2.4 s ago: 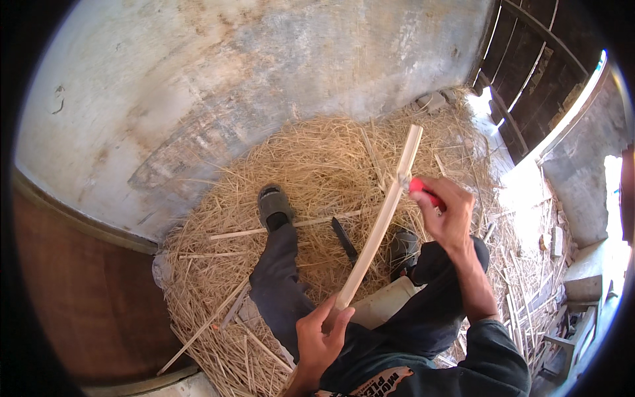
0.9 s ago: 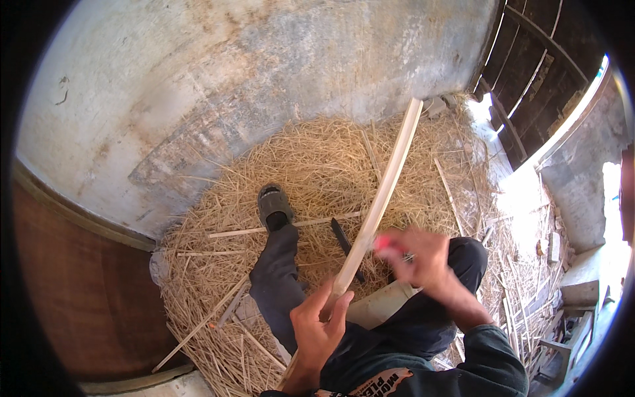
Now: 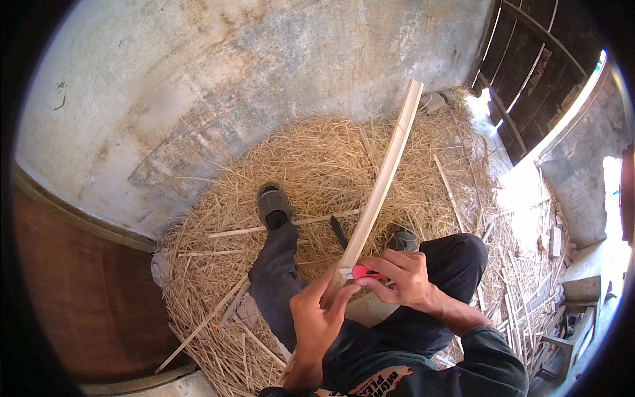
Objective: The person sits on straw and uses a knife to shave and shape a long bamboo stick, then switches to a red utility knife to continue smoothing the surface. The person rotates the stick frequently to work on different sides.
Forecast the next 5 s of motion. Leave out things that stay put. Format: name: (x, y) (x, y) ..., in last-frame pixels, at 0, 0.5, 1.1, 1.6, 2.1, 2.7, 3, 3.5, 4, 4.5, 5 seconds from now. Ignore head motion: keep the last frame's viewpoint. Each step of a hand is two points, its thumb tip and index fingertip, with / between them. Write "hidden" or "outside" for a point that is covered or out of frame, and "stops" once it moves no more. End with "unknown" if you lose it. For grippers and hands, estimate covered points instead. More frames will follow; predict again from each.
long bamboo stick: (364, 228) (363, 227) (351, 236) (360, 227) (364, 231) (345, 256) (335, 224) (355, 220) (353, 223) (363, 257) (356, 235)
red utility knife: (366, 273) (370, 265) (406, 229) (366, 268) (384, 245) (438, 163) (418, 189) (360, 268) (357, 264) (439, 152) (397, 219)
left hand: (355, 282)/(342, 263) (354, 279)/(340, 260) (340, 293)/(327, 276) (355, 281)/(340, 261) (354, 287)/(339, 268) (328, 317)/(324, 306) (318, 288)/(334, 281) (340, 280)/(341, 272) (340, 281)/(333, 269) (341, 307)/(337, 297) (337, 289)/(337, 279)
right hand: (359, 281)/(363, 263) (361, 274)/(367, 255) (397, 230)/(399, 218) (358, 276)/(360, 260) (372, 252)/(377, 238) (438, 167)/(442, 167) (419, 194)/(424, 191) (356, 278)/(358, 259) (355, 274)/(357, 253) (431, 158)/(432, 152) (382, 231)/(387, 214)

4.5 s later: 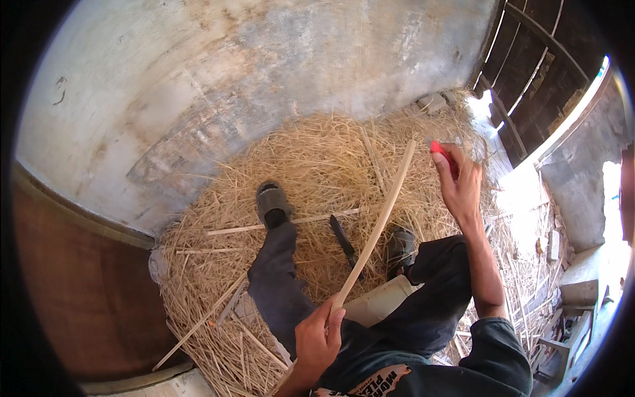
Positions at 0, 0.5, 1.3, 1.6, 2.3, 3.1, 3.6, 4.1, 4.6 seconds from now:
long bamboo stick: (363, 258) (356, 236) (358, 225) (358, 233) (365, 269) (353, 257) (358, 251) (214, 288) (291, 120)
red utility knife: (440, 154) (397, 221) (366, 267) (379, 245) (452, 125) (415, 204) (431, 185) (398, 240) (409, 239)
left hand: (340, 308)/(336, 297) (336, 290)/(336, 280) (347, 281)/(341, 273) (342, 291)/(338, 286) (339, 325)/(335, 319) (343, 289)/(331, 276) (333, 289)/(336, 274) (294, 275)/(301, 259) (322, 276)/(289, 250)
right hand: (432, 159)/(433, 153) (383, 233)/(388, 215) (360, 275)/(366, 255) (372, 254)/(378, 237) (446, 130)/(448, 128) (390, 207)/(406, 176) (401, 194)/(415, 165) (387, 253)/(391, 236) (376, 242)/(374, 240)

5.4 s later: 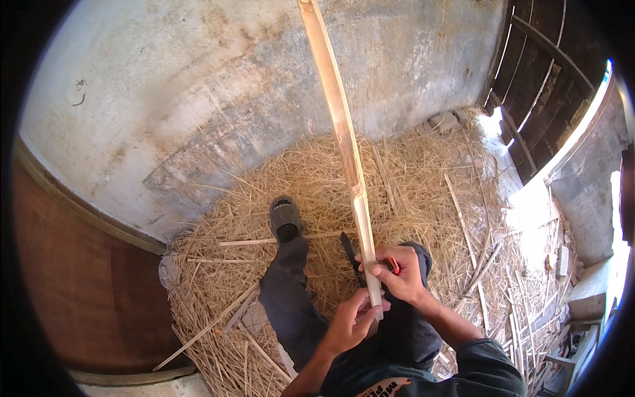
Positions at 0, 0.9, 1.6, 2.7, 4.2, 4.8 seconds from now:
long bamboo stick: (347, 144) (416, 176) (398, 165) (388, 164) (354, 168) (394, 170)
red utility knife: (393, 265) (432, 213) (394, 270) (377, 267) (393, 254) (394, 243)
left hand: (380, 308)/(381, 294) (336, 323)/(326, 297) (350, 293)/(350, 293) (356, 287)/(352, 291) (336, 291)/(330, 297) (351, 297)/(349, 301)
right hand: (370, 266)/(364, 254) (385, 218)/(381, 186) (383, 281)/(388, 258) (371, 276)/(378, 254) (361, 267)/(362, 247) (373, 254)/(367, 256)

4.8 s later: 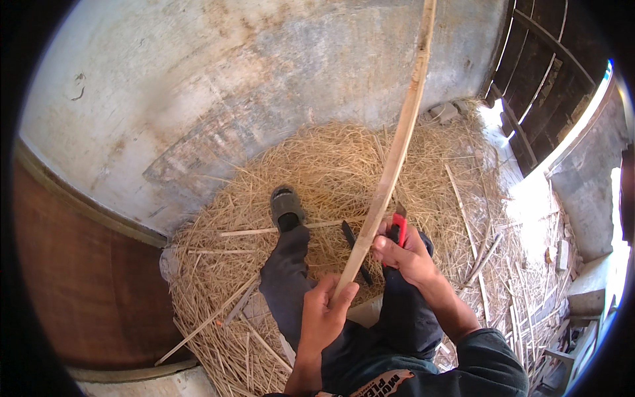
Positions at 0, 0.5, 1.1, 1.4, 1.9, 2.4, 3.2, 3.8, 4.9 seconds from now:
long bamboo stick: (397, 156) (387, 154) (385, 155) (379, 154) (378, 154) (374, 153) (375, 153) (379, 152) (401, 164)
red utility knife: (398, 228) (460, 193) (372, 265) (368, 265) (376, 252) (373, 254) (374, 252) (378, 252) (450, 157)
left hand: (354, 284)/(352, 288) (347, 285)/(346, 290) (350, 280)/(346, 281) (349, 279)/(344, 279) (350, 285)/(349, 289) (347, 287)/(345, 293) (345, 287)/(340, 291) (346, 288)/(340, 294) (348, 310)/(339, 314)
right hand: (377, 239)/(370, 241) (433, 196)/(435, 182) (364, 277)/(369, 255) (362, 274)/(367, 254) (367, 260)/(376, 241) (364, 262)/(374, 240) (364, 261)/(374, 239) (364, 260)/(375, 239) (447, 167)/(445, 160)

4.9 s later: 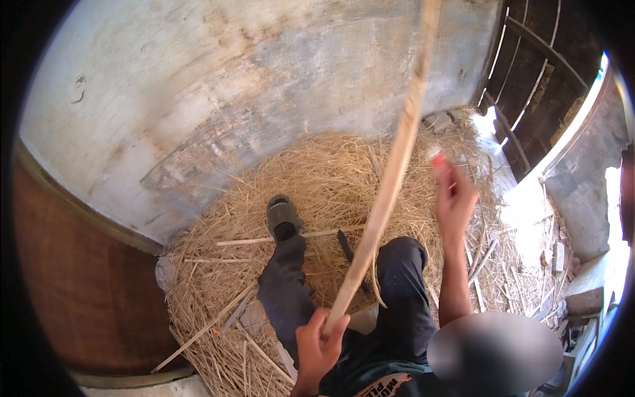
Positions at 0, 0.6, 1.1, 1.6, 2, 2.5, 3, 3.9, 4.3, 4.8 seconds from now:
long bamboo stick: (394, 174) (361, 162) (368, 165) (213, 167) (336, 155) (386, 157) (383, 158) (386, 195) (374, 196) (363, 193)
red utility knife: (440, 166) (384, 237) (386, 226) (461, 177) (406, 208) (378, 261) (375, 259) (414, 178) (403, 157) (420, 151)
left hand: (345, 316)/(336, 320) (325, 290)/(318, 296) (319, 290)/(313, 296) (238, 302)/(242, 312) (315, 288)/(320, 302) (343, 293)/(341, 304) (343, 292)/(339, 305) (335, 319)/(331, 332) (331, 327)/(326, 338) (321, 317)/(319, 328)
right hand: (438, 176)/(436, 169) (367, 243)/(362, 231) (375, 234)/(365, 229) (455, 181)/(454, 179) (406, 213)/(403, 205) (372, 274)/(378, 246) (372, 269)/(376, 246) (408, 184)/(412, 172) (410, 153)/(411, 145) (422, 155)/(417, 160)

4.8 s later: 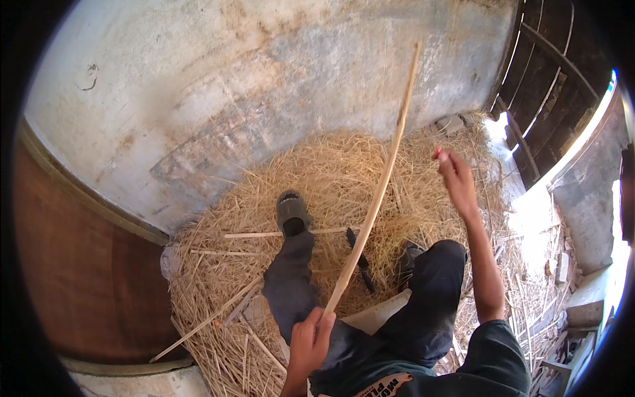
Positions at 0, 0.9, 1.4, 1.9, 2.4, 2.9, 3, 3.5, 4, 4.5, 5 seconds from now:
long bamboo stick: (381, 191) (402, 161) (407, 171) (415, 226) (369, 177) (399, 185) (397, 184) (395, 165) (394, 161) (398, 167) (401, 198)
red utility knife: (439, 153) (390, 250) (412, 216) (471, 107) (430, 152) (431, 167) (432, 162) (387, 249) (387, 246) (415, 198) (455, 147)
left hand: (331, 313)/(327, 324) (352, 287)/(348, 297) (348, 305)/(344, 315) (338, 345)/(339, 347) (324, 307)/(320, 316) (352, 285)/(343, 289) (351, 283)/(344, 287) (360, 273)/(352, 280) (358, 277)/(353, 287) (356, 296)/(349, 304) (345, 321)/(342, 334)
right hand: (440, 156)/(435, 161) (384, 260)/(389, 242) (404, 224)/(407, 211) (462, 110)/(463, 110) (422, 148)/(406, 154) (407, 170)/(402, 175) (416, 168)/(408, 171) (381, 260)/(388, 237) (380, 257)/(390, 233) (408, 197)/(410, 186) (454, 146)/(459, 148)

